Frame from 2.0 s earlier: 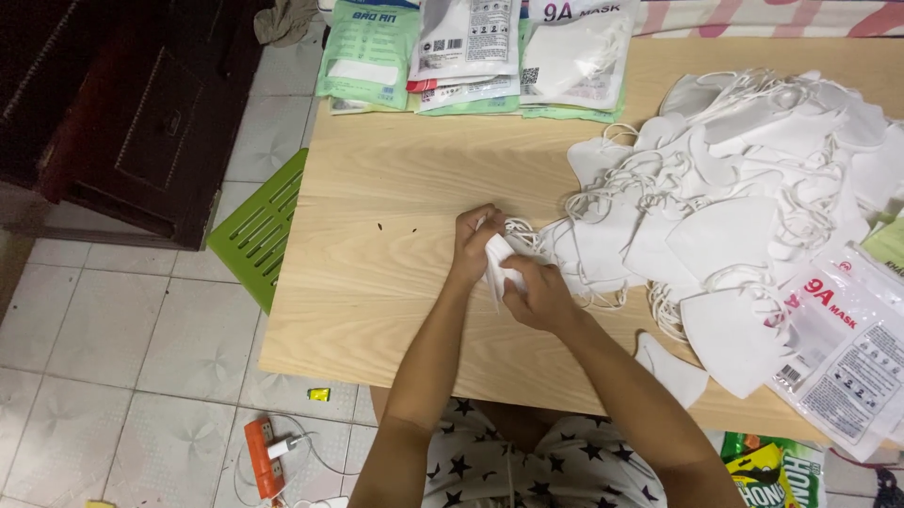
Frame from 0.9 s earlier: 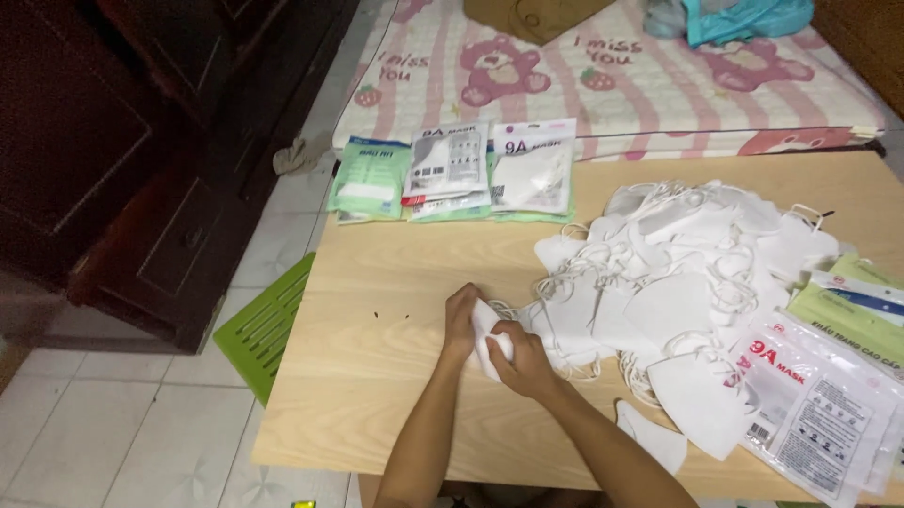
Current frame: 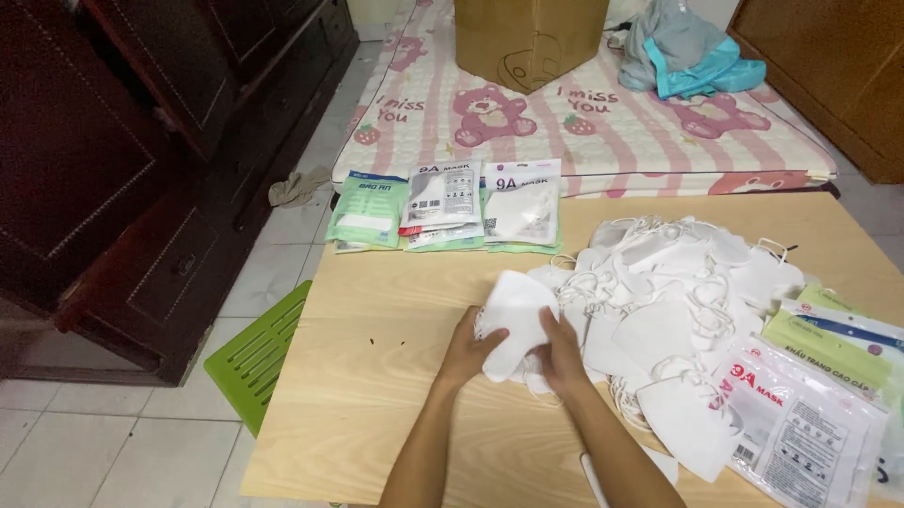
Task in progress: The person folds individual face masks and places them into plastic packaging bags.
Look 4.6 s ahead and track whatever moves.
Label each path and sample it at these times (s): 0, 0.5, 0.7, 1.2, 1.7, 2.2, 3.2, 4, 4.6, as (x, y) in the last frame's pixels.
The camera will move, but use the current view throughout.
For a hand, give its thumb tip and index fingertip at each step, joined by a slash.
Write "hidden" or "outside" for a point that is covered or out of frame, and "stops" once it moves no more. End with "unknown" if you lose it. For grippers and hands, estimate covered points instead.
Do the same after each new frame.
stack of white folded face masks: (514, 323) (508, 338) (507, 328) (500, 353) (479, 348) (499, 327) (474, 361) (482, 372) (485, 373)
left hand: (508, 327)/(498, 316) (499, 329)/(490, 304) (494, 319)/(495, 303) (480, 313)/(493, 314) (432, 302)/(453, 331) (482, 309)/(484, 306) (458, 316)/(460, 330) (474, 327)/(472, 339) (480, 331)/(477, 341)
right hand: (545, 305)/(536, 309) (518, 328)/(524, 322) (506, 328)/(507, 327) (497, 350)/(508, 340) (488, 360)/(499, 343) (506, 331)/(511, 337) (467, 387)/(481, 368) (500, 357)/(502, 357) (491, 367)/(489, 375)

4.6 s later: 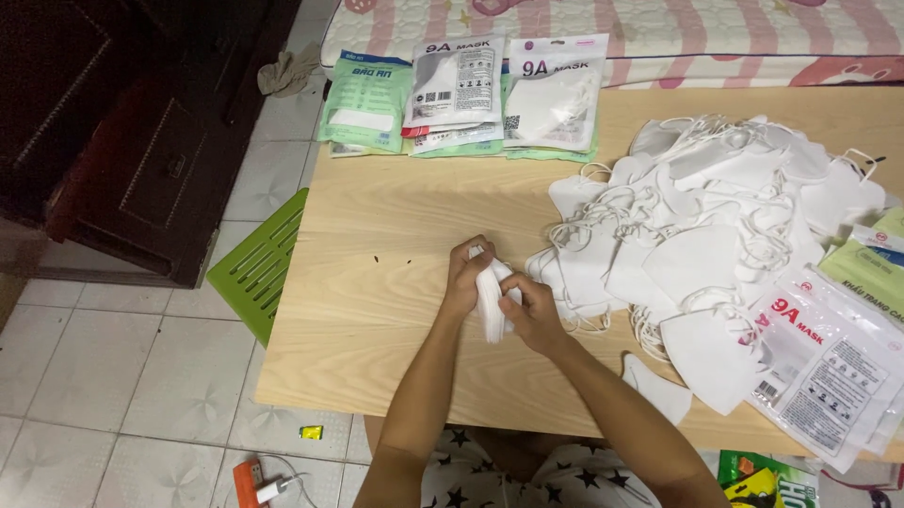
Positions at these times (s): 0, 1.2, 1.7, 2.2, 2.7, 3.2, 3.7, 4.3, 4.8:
right hand: (500, 293)/(498, 300) (501, 293)/(498, 303) (508, 288)/(508, 304) (501, 306)/(516, 307) (507, 304)/(513, 301) (489, 311)/(496, 314) (498, 299)/(508, 300) (504, 297)/(514, 280) (505, 296)/(490, 300)

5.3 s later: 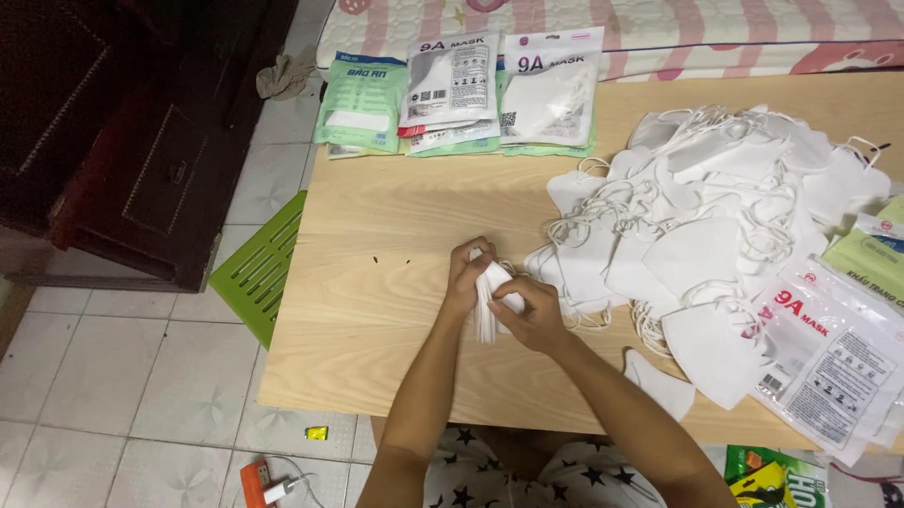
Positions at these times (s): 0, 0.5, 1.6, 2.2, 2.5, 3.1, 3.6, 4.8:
right hand: (491, 301)/(494, 299) (503, 298)/(511, 301) (497, 293)/(500, 295) (511, 289)/(495, 291) (497, 298)/(496, 297) (497, 293)/(500, 297) (509, 299)/(515, 299) (494, 299)/(503, 310)

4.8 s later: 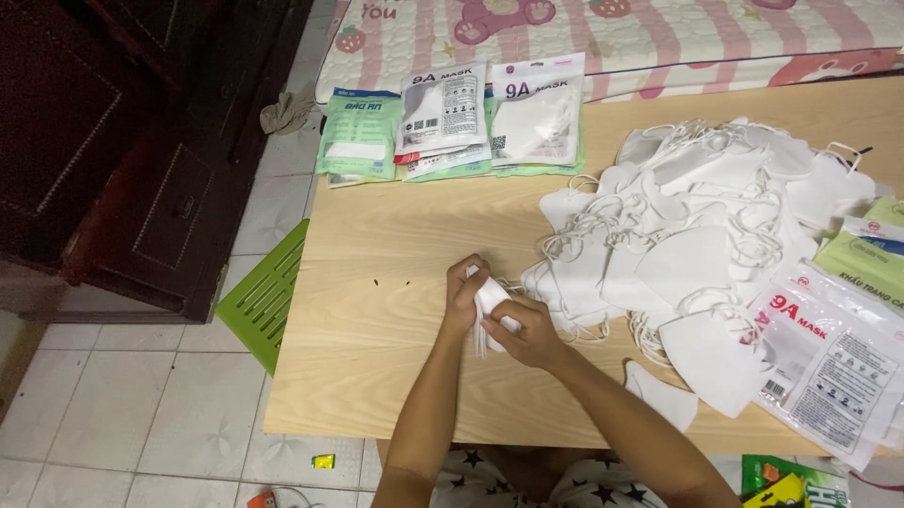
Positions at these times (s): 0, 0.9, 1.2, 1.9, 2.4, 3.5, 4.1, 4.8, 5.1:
right hand: (486, 317)/(495, 327) (492, 316)/(496, 322) (492, 311)/(495, 321) (505, 308)/(488, 315) (479, 327)/(490, 317) (482, 327)/(492, 311) (500, 319)/(484, 314) (492, 319)/(506, 324) (526, 302)/(527, 279)

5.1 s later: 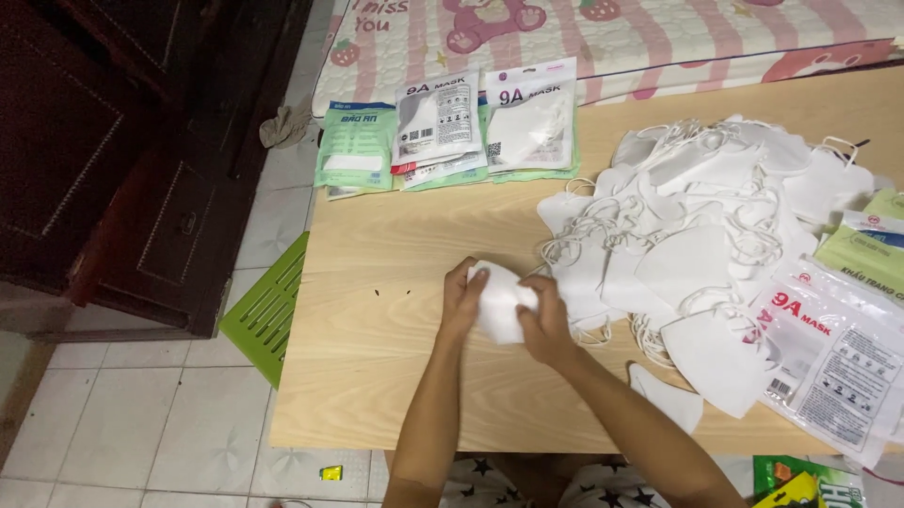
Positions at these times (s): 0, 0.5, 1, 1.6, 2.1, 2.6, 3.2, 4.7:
stack of white folded face masks: (501, 302) (507, 298) (550, 258) (516, 287) (502, 313) (494, 323) stops
left hand: (484, 270)/(491, 281) (508, 271)/(503, 270) (506, 272)/(500, 269) (488, 256)/(484, 237) (488, 264)/(492, 278) (487, 270)/(487, 284) stops
right hand: (522, 304)/(523, 281) (517, 274)/(519, 276) (587, 232)/(588, 232) (525, 266)/(528, 257) (502, 296)/(504, 299) (506, 279)/(500, 298) (508, 285)/(507, 290) (512, 293)/(499, 288)

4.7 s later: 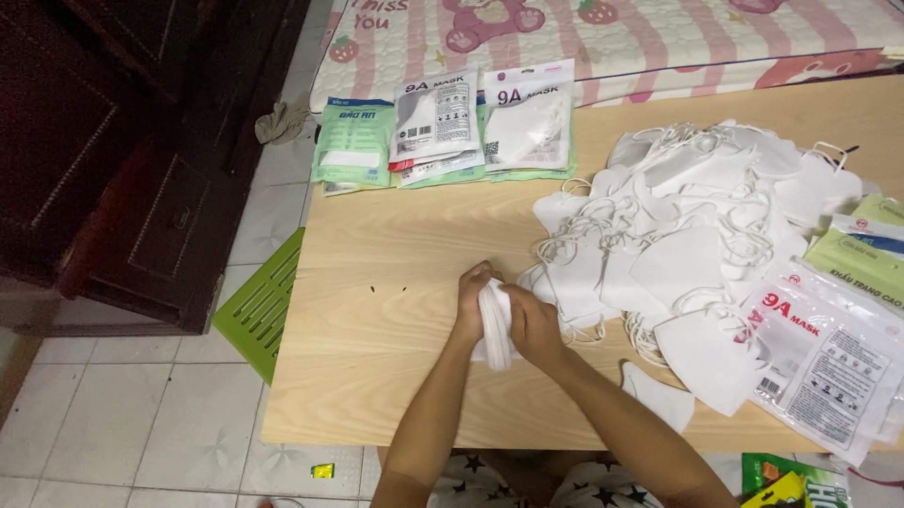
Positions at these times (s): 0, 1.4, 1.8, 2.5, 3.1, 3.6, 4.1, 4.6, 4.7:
right hand: (515, 293)/(502, 288) (508, 293)/(507, 299) (520, 296)/(504, 310) (499, 300)/(504, 316) (511, 290)/(500, 288) (513, 299)/(506, 318) (506, 298)/(501, 317) (501, 298)/(504, 287) (507, 300)/(498, 293)

